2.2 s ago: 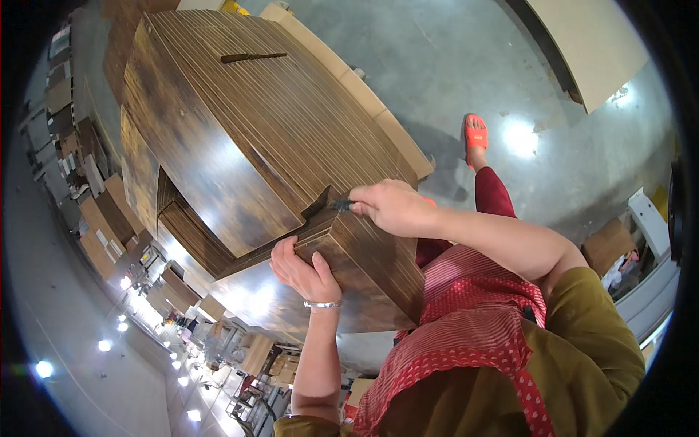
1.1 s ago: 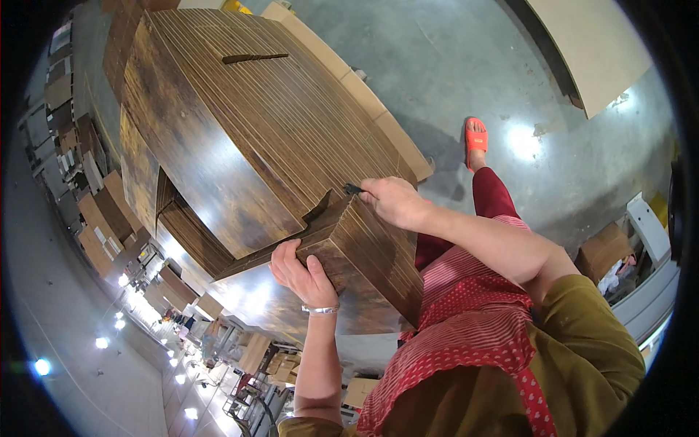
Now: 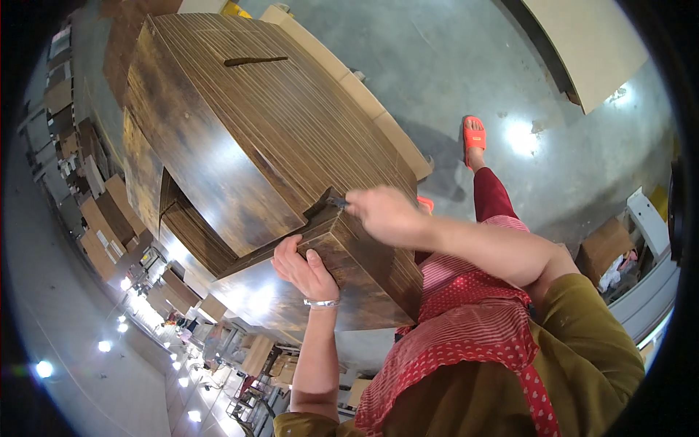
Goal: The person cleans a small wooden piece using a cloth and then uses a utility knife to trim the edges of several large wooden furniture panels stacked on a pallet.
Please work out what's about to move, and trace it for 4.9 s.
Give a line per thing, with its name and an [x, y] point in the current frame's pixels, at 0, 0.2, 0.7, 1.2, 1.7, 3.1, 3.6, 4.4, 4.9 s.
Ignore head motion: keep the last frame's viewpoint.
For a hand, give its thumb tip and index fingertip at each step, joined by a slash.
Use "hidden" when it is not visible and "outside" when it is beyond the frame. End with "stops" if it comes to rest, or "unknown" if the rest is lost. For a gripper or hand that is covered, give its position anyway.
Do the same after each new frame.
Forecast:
utility knife blade: [339, 202] [330, 200] [331, 213] [334, 227] [330, 229] [348, 201] [340, 209] [363, 174] [349, 193]
right hand: [346, 206]/[355, 208] [340, 229]/[348, 228] [337, 240]/[340, 237] [347, 233]/[360, 236] [345, 234]/[356, 237] [353, 212]/[360, 212] [351, 214]/[363, 215] [370, 178]/[380, 179] [358, 196]/[362, 196]

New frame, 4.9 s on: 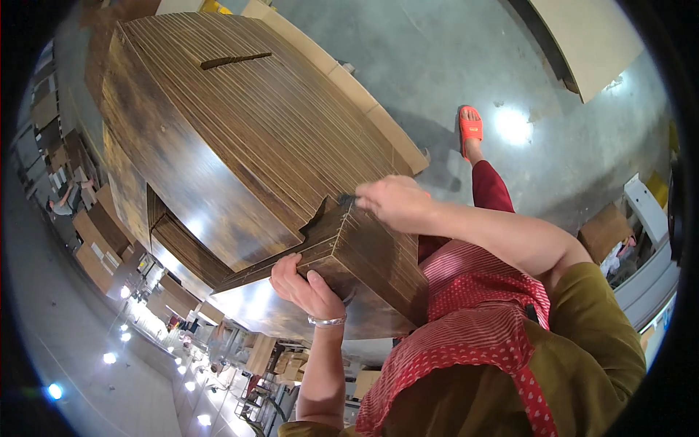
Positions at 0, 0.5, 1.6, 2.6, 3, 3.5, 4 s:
utility knife blade: [348, 199] [329, 226] [331, 242] [345, 199] [334, 234] [336, 221] hidden
right hand: [359, 202]/[362, 201] [345, 232]/[350, 227] [346, 247]/[357, 244] [359, 206]/[365, 205] [355, 232]/[362, 229] [350, 220]/[360, 218] [350, 269]/[357, 263]

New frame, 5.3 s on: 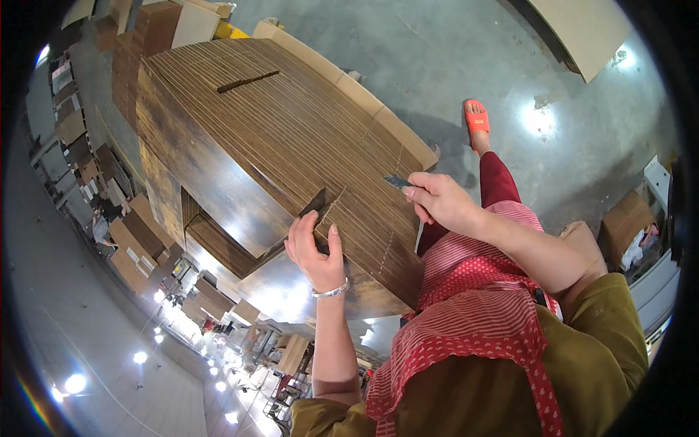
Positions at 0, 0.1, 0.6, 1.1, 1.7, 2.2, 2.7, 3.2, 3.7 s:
utility knife blade: [399, 182] [400, 181] [366, 191] [318, 218] [324, 214] [319, 220] [321, 223] [323, 223] [385, 178]
left hand: [329, 226]/[321, 218] [327, 228]/[319, 221] [311, 235]/[307, 223] [316, 238]/[312, 229] stops
right hand: [407, 188]/[420, 204] [410, 189]/[418, 202] [373, 195]/[386, 209] [328, 223]/[346, 229] [332, 218]/[339, 230] [331, 222]/[340, 230] [334, 226]/[342, 229] [335, 229]/[345, 231] [392, 184]/[401, 194]

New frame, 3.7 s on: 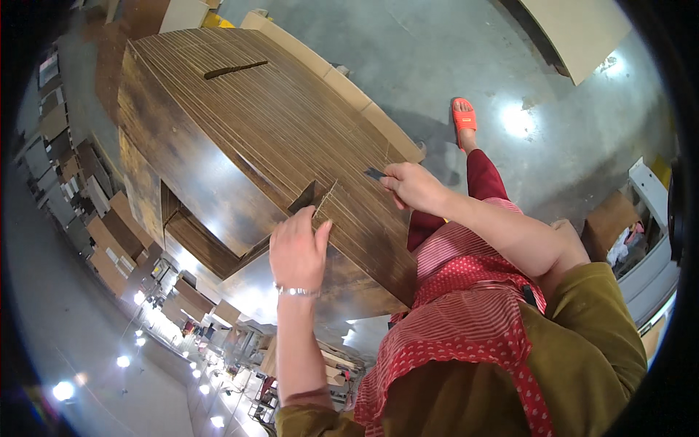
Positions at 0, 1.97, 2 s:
left hand: [324, 224]/[311, 213] [325, 324]/[326, 318] [323, 320]/[324, 314]
right hand: [383, 180]/[392, 191] [411, 164]/[411, 174] [410, 163]/[410, 176]

